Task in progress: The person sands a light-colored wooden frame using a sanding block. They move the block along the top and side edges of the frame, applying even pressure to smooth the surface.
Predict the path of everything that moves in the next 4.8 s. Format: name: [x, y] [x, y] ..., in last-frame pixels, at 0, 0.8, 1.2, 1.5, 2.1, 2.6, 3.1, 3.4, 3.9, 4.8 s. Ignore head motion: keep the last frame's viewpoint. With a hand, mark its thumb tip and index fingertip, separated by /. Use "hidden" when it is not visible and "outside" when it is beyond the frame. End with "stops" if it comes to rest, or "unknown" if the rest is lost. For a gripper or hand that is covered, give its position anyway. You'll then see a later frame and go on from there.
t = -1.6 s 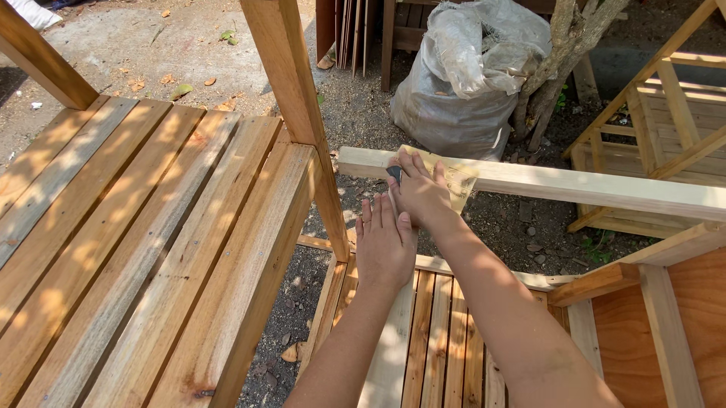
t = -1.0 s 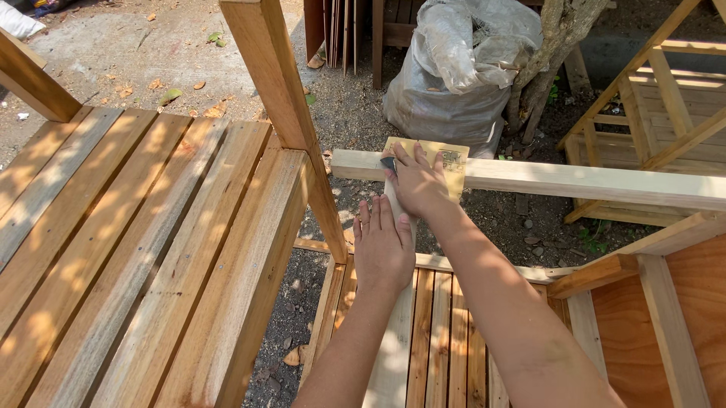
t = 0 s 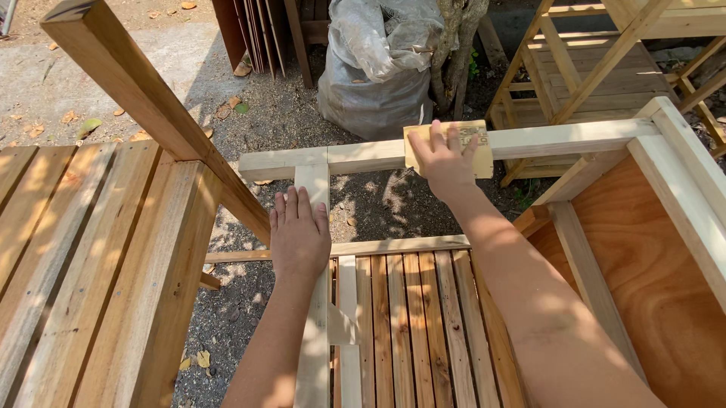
yellow and gray sandpaper sheet: [449, 150] [513, 154] [550, 148] [554, 146] [552, 147] [551, 154] [520, 161] [539, 152] [511, 174] [563, 154]
left hand: [321, 206]/[299, 189] [437, 189]/[435, 147] [460, 175]/[450, 135] [480, 156]/[463, 136] [482, 155]/[462, 138] [459, 147]/[447, 138] [466, 141]/[453, 140] [467, 146]/[451, 141] [465, 146]/[451, 140] [442, 147]/[441, 141]
right hand: [431, 161]/[411, 131] [494, 169]/[481, 130] [540, 166]/[520, 128] [541, 166]/[518, 135] [544, 171]/[526, 130] [510, 164]/[509, 129] [489, 172]/[499, 131] [507, 171]/[517, 129] [535, 161]/[520, 165] [547, 146]/[575, 163]

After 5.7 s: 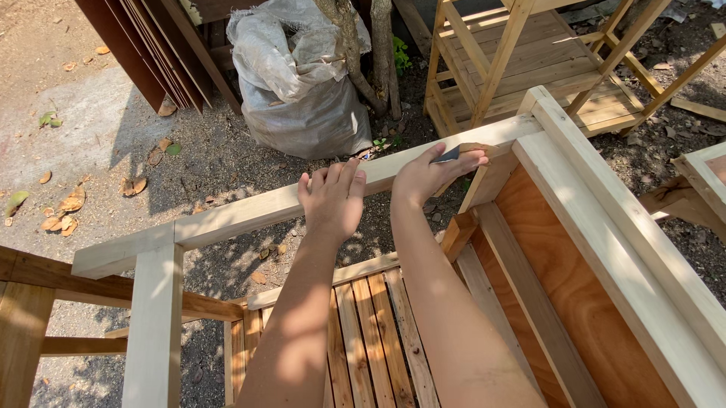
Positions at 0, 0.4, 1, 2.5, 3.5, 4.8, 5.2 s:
yellow and gray sandpaper sheet: [459, 154] [465, 156] [420, 173] [492, 151] [416, 177] [362, 178] [419, 160]
left hand: [356, 177]/[351, 162] [356, 178]/[351, 163] [356, 177]/[351, 160] [360, 178]/[353, 161] [355, 177]/[352, 160] [302, 210]/[296, 171] [309, 214]/[300, 173]
right hand: [446, 146]/[485, 155] [457, 144]/[487, 155] [419, 158]/[459, 168] [478, 148]/[488, 155] [396, 168]/[427, 146] [349, 196]/[324, 161] [404, 176]/[398, 142]

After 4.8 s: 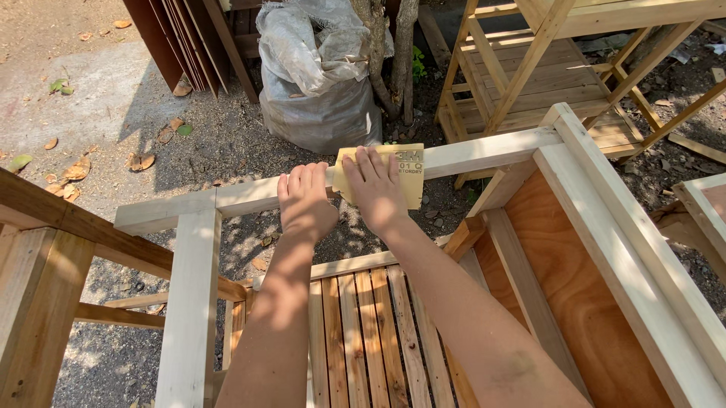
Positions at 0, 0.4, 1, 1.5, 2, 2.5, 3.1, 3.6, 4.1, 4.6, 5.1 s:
yellow and gray sandpaper sheet: [381, 175] [438, 163] [430, 163] [458, 156] [412, 161] [380, 171] [405, 162] [460, 161] [482, 156] [402, 166] [374, 174]
left hand: [322, 199]/[321, 161] [328, 203]/[323, 163] [262, 240]/[245, 185] [253, 238]/[210, 192] [247, 225]/[237, 177] [319, 208]/[308, 158] [354, 210]/[338, 155] [349, 211]/[335, 158] [346, 209]/[336, 159] [299, 216]/[281, 168] [287, 221]/[279, 173]
right hand: [367, 191]/[347, 154] [422, 176]/[419, 144] [410, 169]/[403, 145] [444, 172]/[441, 133] [409, 175]/[391, 142] [372, 187]/[362, 150] [404, 184]/[386, 146] [467, 174]/[446, 133] [477, 174]/[472, 131] [410, 186]/[377, 151] [359, 192]/[352, 163]

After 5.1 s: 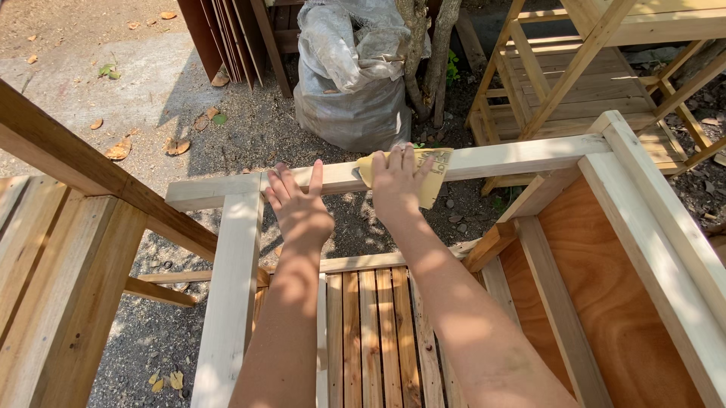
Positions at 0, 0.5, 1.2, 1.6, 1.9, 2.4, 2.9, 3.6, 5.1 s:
yellow and gray sandpaper sheet: [406, 173] [525, 158] [501, 158] [387, 172] [450, 165] [399, 172] [548, 155] [520, 158] [456, 171]
left hand: [317, 213]/[314, 165] [315, 209]/[301, 159] [312, 215]/[296, 161] [318, 208]/[298, 160] [314, 216]/[297, 164] [322, 216]/[301, 163] [322, 215]/[301, 163] [321, 218]/[298, 164] [337, 220]/[334, 163]
right hand: [389, 189]/[385, 160] [514, 175]/[509, 134] [484, 178]/[474, 137] [365, 182]/[363, 149] [438, 178]/[423, 143] [378, 181]/[377, 149] [528, 175]/[529, 130] [500, 178]/[498, 134] [431, 163]/[466, 180]

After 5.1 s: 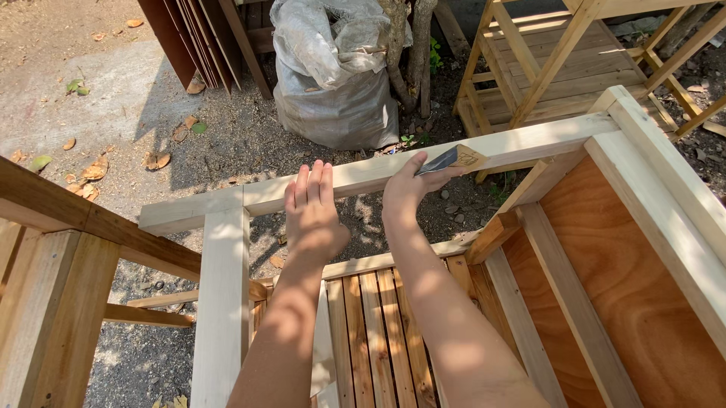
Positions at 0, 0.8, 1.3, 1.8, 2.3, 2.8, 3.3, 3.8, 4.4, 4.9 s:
yellow and gray sandpaper sheet: [451, 162] [467, 163] [494, 158] [524, 154] [494, 166] [500, 165] [483, 166] [456, 174] [418, 183] [409, 208]
left hand: [332, 225]/[322, 166] [343, 225]/[326, 166] [340, 220]/[328, 165] [340, 208]/[328, 159] [342, 219]/[325, 163] [340, 217]/[326, 161] [339, 222]/[325, 165] [335, 218]/[323, 165] [346, 220]/[328, 164] [421, 200]/[441, 206]
right hand: [425, 157]/[463, 171] [453, 148]/[488, 166] [485, 143]/[506, 164] [514, 141]/[530, 159] [503, 146]/[522, 166] [522, 139]/[529, 162] [504, 146]/[519, 168] [480, 152]/[491, 174] [473, 151]/[453, 153] [458, 183]/[449, 181]

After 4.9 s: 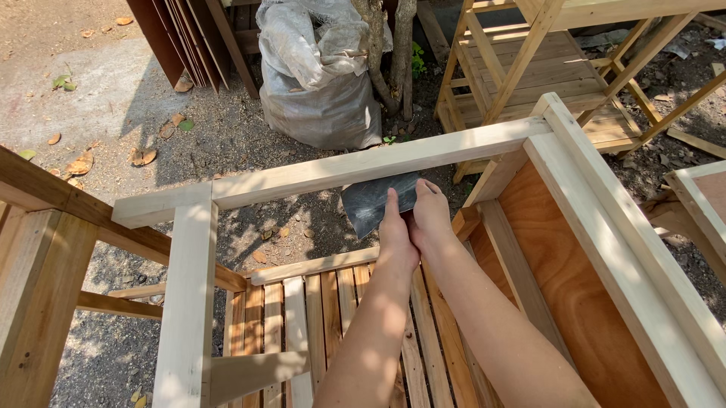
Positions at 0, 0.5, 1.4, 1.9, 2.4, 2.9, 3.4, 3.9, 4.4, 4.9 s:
yellow and gray sandpaper sheet: [380, 202] [358, 194] [295, 189] [269, 187] [288, 190] [278, 186] [250, 206] stops
left hand: [390, 194]/[411, 201] [346, 183]/[348, 174] [271, 181]/[272, 202] [260, 164]/[231, 194] [276, 172]/[256, 188] [242, 184]/[249, 185] [226, 203]/[248, 194] [232, 201]/[238, 194] [246, 195]/[254, 188] [242, 186]/[249, 187]
right hand: [423, 179]/[417, 178] [404, 133]/[410, 144] [386, 139]/[395, 150] [365, 144]/[376, 152] [364, 147]/[376, 153] [363, 145]/[375, 150] [365, 148]/[379, 156] stops

